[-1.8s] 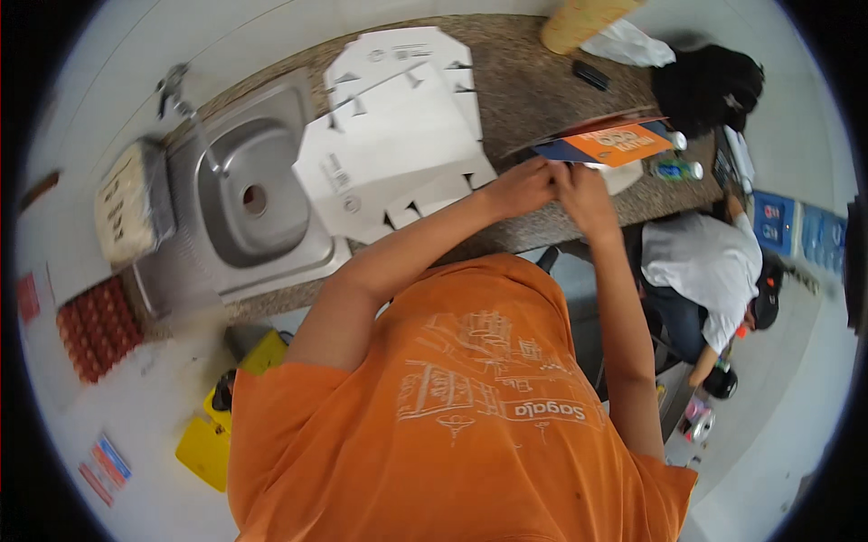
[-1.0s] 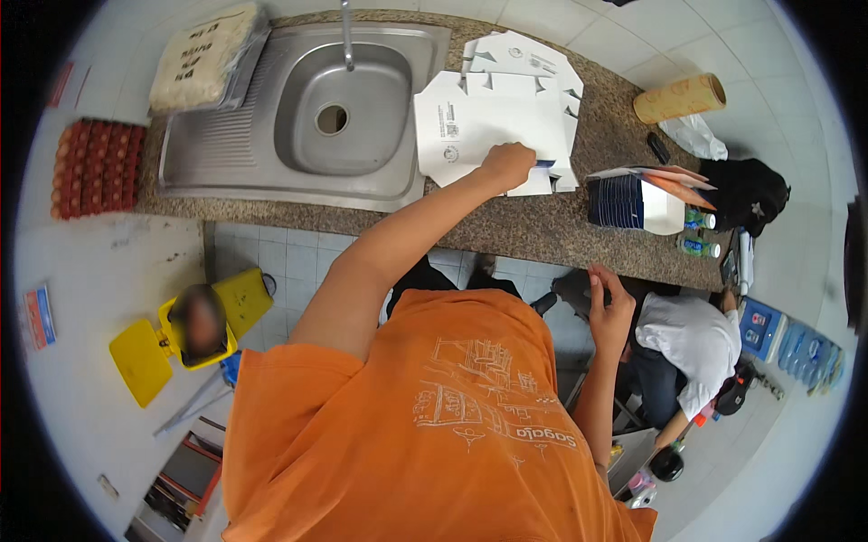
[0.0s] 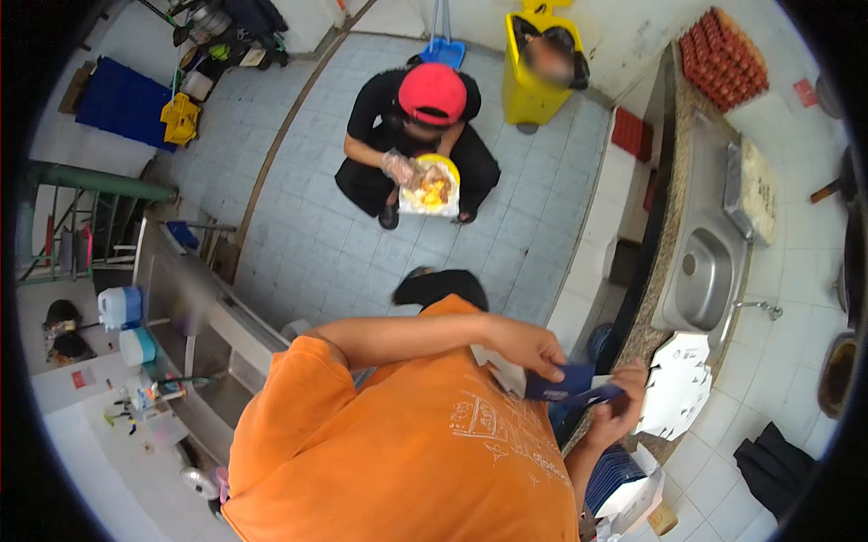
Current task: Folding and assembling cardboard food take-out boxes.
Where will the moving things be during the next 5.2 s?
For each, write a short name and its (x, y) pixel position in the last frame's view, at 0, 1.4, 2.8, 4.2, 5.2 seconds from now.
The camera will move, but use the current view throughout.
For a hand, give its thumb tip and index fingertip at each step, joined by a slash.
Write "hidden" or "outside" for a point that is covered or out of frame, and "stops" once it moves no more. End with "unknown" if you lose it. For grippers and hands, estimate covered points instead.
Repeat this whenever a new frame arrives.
blue and orange cardboard take-out box: (556, 383) (349, 150) (631, 480) (662, 494) (656, 499)
left hand: (555, 384)/(551, 390) (359, 158)/(378, 162) (643, 432)/(631, 433) (639, 445)/(627, 449) (624, 461)/(616, 464)
right hand: (599, 400)/(611, 386) (336, 198)/(332, 161) (583, 470)/(608, 461) (633, 487)/(630, 487) (625, 475)/(630, 477)

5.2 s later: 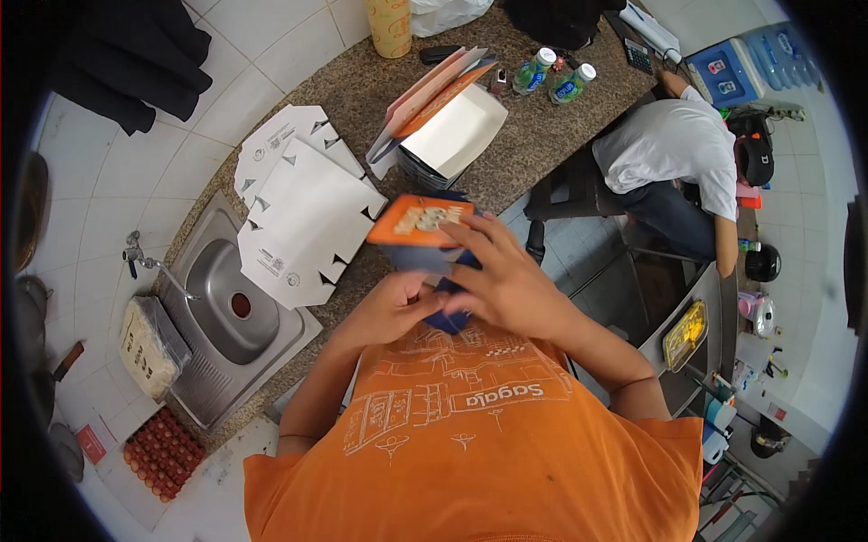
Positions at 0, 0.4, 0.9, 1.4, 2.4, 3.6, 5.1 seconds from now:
blue and orange cardboard take-out box: (434, 257) (491, 261) (546, 200) (458, 115) (446, 132) stops
blue and orange cardboard take-out box: (309, 224) (309, 224) (309, 224) (309, 224) (302, 222) (371, 383) (278, 319)
left hand: (445, 302)/(453, 283) (443, 283)/(413, 211) (486, 246)/(472, 196) (431, 182)/(438, 173) (370, 240)/(352, 218) (381, 366)/(398, 369) (280, 311)/(296, 284)
right hand: (458, 298)/(449, 277) (550, 320)/(576, 262) (494, 232)/(508, 214) (427, 158)/(439, 146) (458, 193)/(460, 174) (382, 354)/(368, 340) (368, 298)/(326, 276)

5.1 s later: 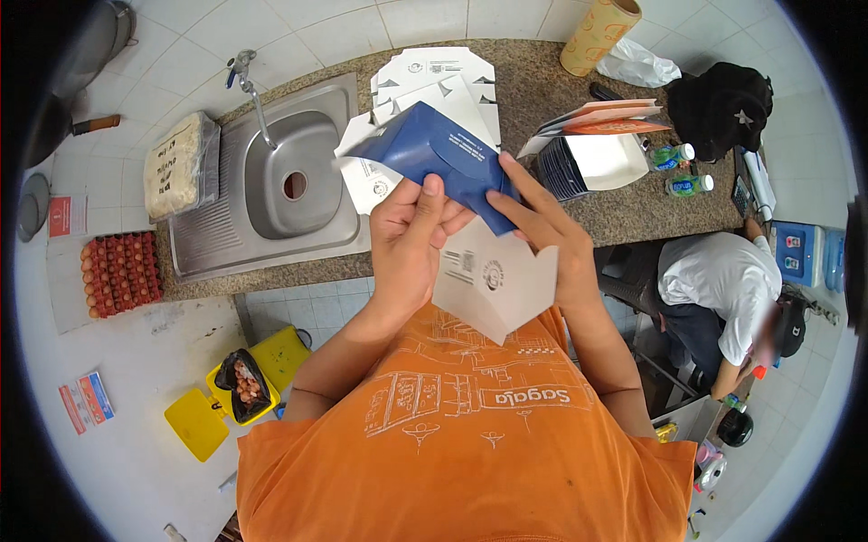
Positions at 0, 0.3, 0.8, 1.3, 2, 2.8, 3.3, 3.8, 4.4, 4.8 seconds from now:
blue and orange cardboard take-out box: (445, 190) (433, 168) (480, 194) (437, 186) (433, 172) (474, 242) (487, 249) (586, 210) (666, 231) (613, 143)
left hand: (433, 188)/(465, 177) (462, 205)/(473, 193) (437, 169)/(459, 155) (437, 165)/(453, 169) (453, 199)/(464, 181) (462, 263)/(476, 246) (473, 267)/(484, 239) (491, 233)/(447, 164) (585, 235)/(602, 194) (559, 187)/(571, 181)
right hand: (502, 235)/(492, 191) (490, 223)/(496, 183) (514, 215)/(512, 171) (494, 227)/(495, 184) (487, 228)/(492, 202) (478, 250)/(475, 231) (487, 271)/(485, 252) (580, 282)/(608, 231) (609, 257)/(621, 245) (572, 155)/(587, 156)

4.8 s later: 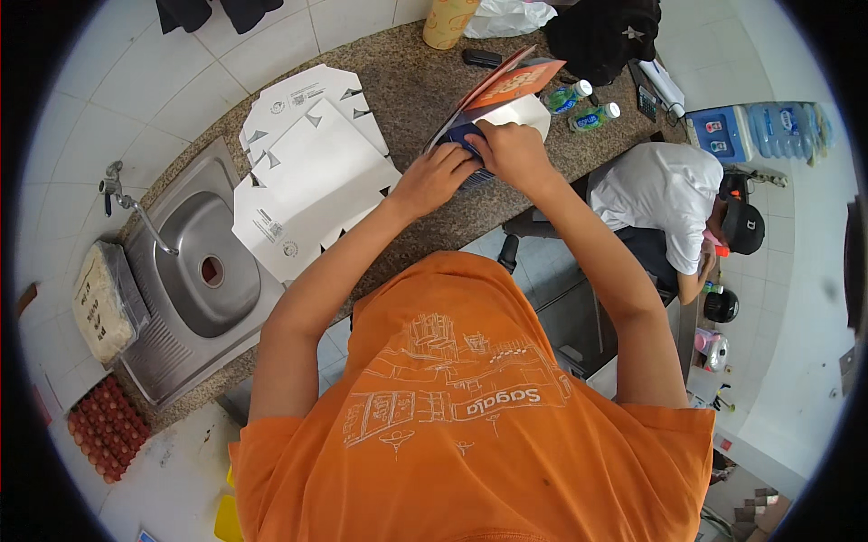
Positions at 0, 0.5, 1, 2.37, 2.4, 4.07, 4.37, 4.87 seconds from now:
blue and orange cardboard take-out box: (315, 187) (315, 187) (315, 187) (390, 352) (390, 348) (390, 239) (328, 259) (332, 243)
left hand: (463, 175)/(473, 164) (476, 176)/(482, 166) (439, 204)/(440, 183) (392, 338)/(406, 338) (392, 339)/(406, 337) (297, 226)/(342, 218) (318, 227)/(329, 214) (322, 251)/(350, 225)
right hand: (465, 140)/(481, 134) (456, 135)/(472, 135) (473, 153)/(487, 142) (409, 331)/(397, 322) (407, 323)/(395, 314) (431, 256)/(376, 264) (399, 255)/(373, 226) (380, 246)/(368, 229)

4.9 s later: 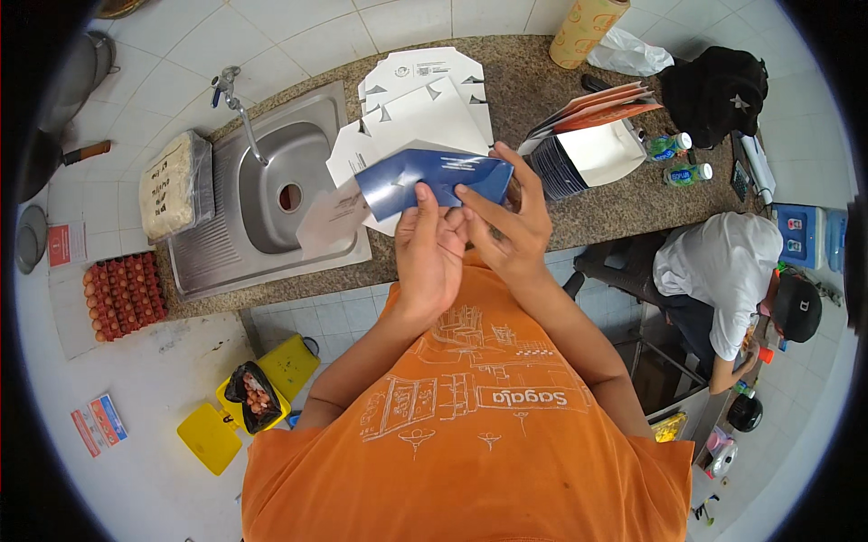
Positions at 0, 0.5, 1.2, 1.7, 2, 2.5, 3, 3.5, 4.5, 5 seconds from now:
blue and orange cardboard take-out box: (427, 183) (467, 251) (501, 254) (616, 230) (674, 196) (605, 135) (605, 137) (608, 149) stops
blue and orange cardboard take-out box: (411, 125) (411, 125) (411, 125) (411, 125) (411, 125) (411, 125) (411, 125) (420, 152) (449, 301) (440, 314)
left hand: (412, 194)/(445, 182) (463, 275)/(472, 262) (482, 273)/(471, 211) (581, 281)/(599, 213) (578, 208)/(584, 174) (559, 192)/(569, 178) (563, 183)/(574, 176) (456, 196)/(453, 181) (458, 294)/(466, 294) (455, 289)/(467, 276)
right hand: (465, 212)/(460, 190) (482, 235)/(476, 216) (482, 296)/(484, 251) (642, 283)/(660, 240) (613, 212)/(620, 206) (569, 151)/(580, 147) (560, 159)/(565, 151) (574, 225)/(581, 209) (479, 269)/(483, 254) (464, 287)/(465, 268)

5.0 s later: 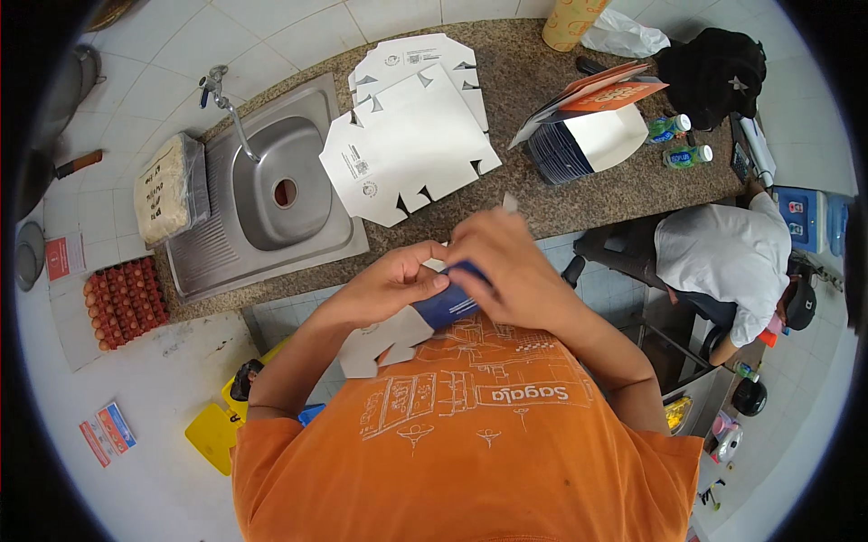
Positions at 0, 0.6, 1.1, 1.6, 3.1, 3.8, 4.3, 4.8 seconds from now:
blue and orange cardboard take-out box: (434, 309) (437, 312) (419, 270) (419, 177) (406, 171) (469, 238) (477, 253) (489, 240)
left hand: (452, 280)/(464, 266) (447, 298)/(460, 273) (421, 244)/(427, 238) (381, 167)/(411, 144) (402, 165)/(419, 157) (462, 259)/(472, 248) (475, 270)/(483, 246) (487, 266)/(493, 237)
right hand: (461, 277)/(461, 258) (471, 289)/(459, 269) (453, 258)/(432, 235) (463, 245)/(452, 191) (470, 218)/(465, 182) (466, 216)/(457, 198) (484, 253)/(480, 237) (496, 264)/(491, 247)

